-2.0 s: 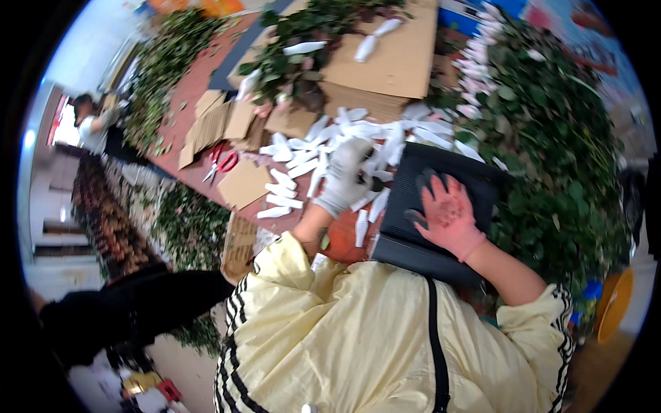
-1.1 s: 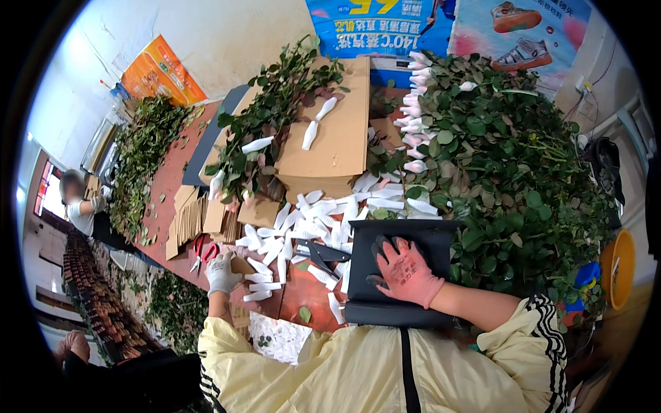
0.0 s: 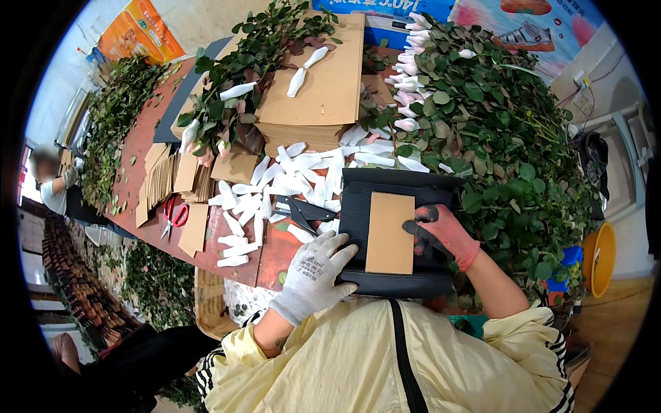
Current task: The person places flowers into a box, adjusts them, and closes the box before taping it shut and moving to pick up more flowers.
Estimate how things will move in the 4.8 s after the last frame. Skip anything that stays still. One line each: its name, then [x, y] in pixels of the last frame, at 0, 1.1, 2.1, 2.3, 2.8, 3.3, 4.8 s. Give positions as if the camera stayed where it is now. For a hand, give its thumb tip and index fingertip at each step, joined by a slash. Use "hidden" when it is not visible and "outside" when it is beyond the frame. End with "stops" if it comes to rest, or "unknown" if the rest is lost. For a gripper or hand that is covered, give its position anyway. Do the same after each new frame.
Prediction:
small brown cardboard piece: [391, 233] [371, 227] [366, 229] [369, 233] [367, 239] [367, 238] [382, 225]
black corrugated wrapping box: [399, 234] [394, 230] [385, 233] [388, 239] [387, 247] [386, 241] [406, 230]
bunch of three pink roses: hidden hidden hidden hidden [444, 103] [440, 92] [498, 93]
left hand: [352, 288]/[353, 247] [361, 285]/[363, 264] [363, 282]/[361, 266] [367, 285]/[365, 268] [363, 288]/[362, 272] [366, 285]/[364, 271] [462, 75]/[464, 73]
right hand: [411, 226]/[409, 227] [388, 228]/[399, 221] [496, 104]/[491, 91] [472, 115]/[471, 95] [445, 99]/[439, 81] [444, 96]/[444, 88] [501, 103]/[504, 86]

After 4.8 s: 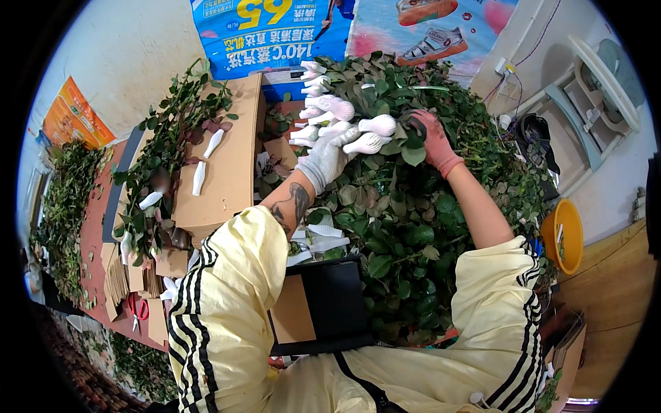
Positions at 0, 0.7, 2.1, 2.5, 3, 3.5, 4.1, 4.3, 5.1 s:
bunch of three pink roses: [398, 132] [393, 135] [597, 150] [600, 122] [553, 146] [411, 321] [403, 316] [392, 319] [511, 146]
left hand: [352, 127]/[356, 123] [328, 148]/[334, 109] [325, 164]/[338, 151] [317, 183]/[331, 156] [229, 243]/[212, 156] [391, 383]/[392, 339] [396, 379]/[376, 295] [390, 378]/[364, 295] [301, 354]/[283, 298]
right hand: [407, 139]/[408, 118] [399, 134]/[398, 115] [613, 161]/[618, 152] [621, 141]/[631, 134] [576, 140]/[578, 114] [372, 285]/[389, 228] [367, 298]/[393, 242] [365, 296]/[390, 248] [463, 175]/[466, 140]

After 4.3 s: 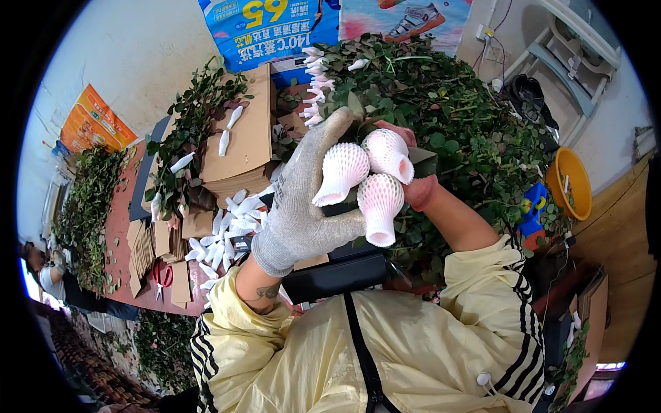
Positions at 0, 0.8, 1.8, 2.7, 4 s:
bunch of three pink roses: [377, 170] [465, 64] [337, 240] [333, 237] [335, 230]
left hand: [382, 220]/[340, 117] [305, 214]/[292, 163] [296, 253]/[292, 233] [305, 245]/[303, 233] [288, 236]/[288, 226]
right hand: [362, 183]/[369, 125] [434, 98]/[432, 74] [348, 230]/[332, 199] [336, 246]/[321, 220] [378, 240]/[354, 225]

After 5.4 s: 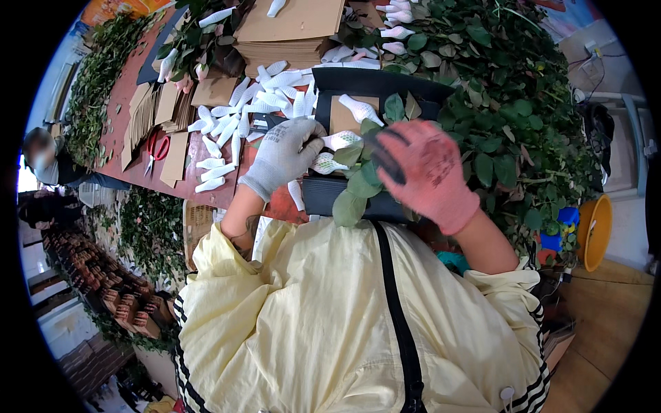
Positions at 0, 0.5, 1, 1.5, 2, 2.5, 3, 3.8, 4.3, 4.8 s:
bunch of three pink roses: [387, 150] [406, 144] [411, 147] [400, 133] [405, 140] [401, 134] [399, 135] [400, 138] stops
white foam net sleeve: [341, 140] [341, 132] [343, 144] [349, 145] [380, 107] [343, 160] [343, 165] [336, 166] [274, 150] [260, 152]
white foam net sleeve: [360, 109] [360, 109] [360, 109] [360, 109] [357, 127] [342, 138] [347, 143] stops
white foam net sleeve: [327, 163] [333, 161] [461, 48] [342, 98] [345, 106] stops
left hand: [320, 142]/[320, 137] [320, 131]/[319, 124] [315, 144]/[315, 136] [322, 143]/[322, 135] [340, 129]/[351, 111] [327, 167]/[329, 152] [322, 168]/[327, 159] [316, 169]/[319, 162] [282, 165]/[284, 145] [342, 194]/[343, 174]
right hand: [385, 164]/[381, 132] [377, 175]/[366, 156] [484, 113]/[496, 75] [383, 166]/[378, 130] [425, 138]/[427, 103] [374, 152]/[365, 131] [380, 175]/[375, 159] [379, 173]/[378, 159] [376, 181]/[370, 159] [376, 168]/[377, 140]

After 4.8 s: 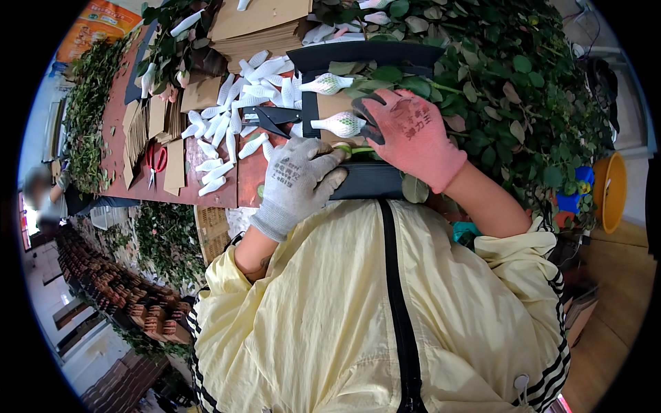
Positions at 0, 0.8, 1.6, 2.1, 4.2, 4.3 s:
bunch of three pink roses: [395, 112] [395, 113] [391, 118] [393, 121] [390, 134] [390, 134]
white foam net sleeve: [341, 124] [335, 129] [234, 134] [270, 152] stops
left hand: [340, 176]/[338, 155] [313, 137]/[308, 120] [247, 142]/[250, 120] [351, 168]/[340, 128] [346, 161]/[335, 128] [347, 161]/[337, 127]
right hand: [373, 143]/[369, 114] [374, 134]/[367, 125] [370, 129]/[361, 121] [364, 120]/[359, 90] [374, 109]/[355, 87] [375, 110]/[357, 91]

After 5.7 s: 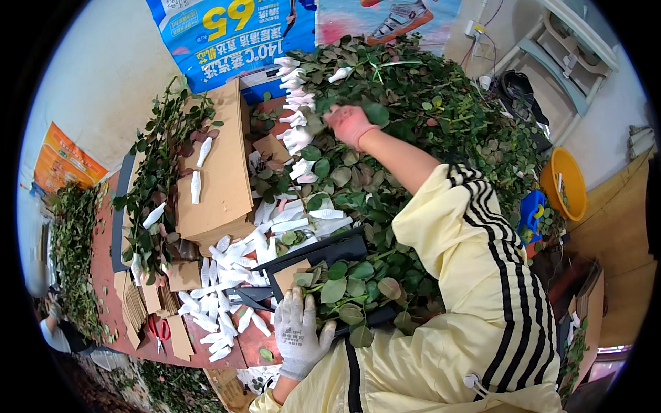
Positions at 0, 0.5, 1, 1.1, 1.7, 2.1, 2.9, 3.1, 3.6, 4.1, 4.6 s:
single pink rose: [346, 124] [500, 24] [320, 243] [317, 250] [314, 279] [360, 220] [361, 274] [358, 270] [362, 242] [434, 133] [326, 257]
white foam net sleeve: [297, 137] [294, 179] [290, 280] [297, 280] [278, 358] hidden hidden hidden hidden hidden hidden
pink rose petal: hidden hidden hidden hidden hidden hidden hidden hidden [266, 289] [242, 273] [226, 261]
left hand: [330, 325]/[310, 298] [331, 323]/[309, 296] [289, 321]/[261, 311] [287, 323]/[276, 322] [278, 392]/[264, 386] [253, 326]/[200, 298] [339, 337]/[337, 306] [327, 338]/[332, 316] [230, 387]/[220, 358] [328, 320]/[303, 293] [342, 317]/[315, 294]
right hand: [338, 120]/[335, 119] outside [352, 224]/[315, 225] [354, 226]/[322, 228] [345, 241]/[316, 236] [372, 205]/[350, 190] [366, 226]/[340, 213] [367, 225]/[342, 210] [373, 220]/[354, 204] [400, 183]/[375, 164] [351, 259]/[324, 254]

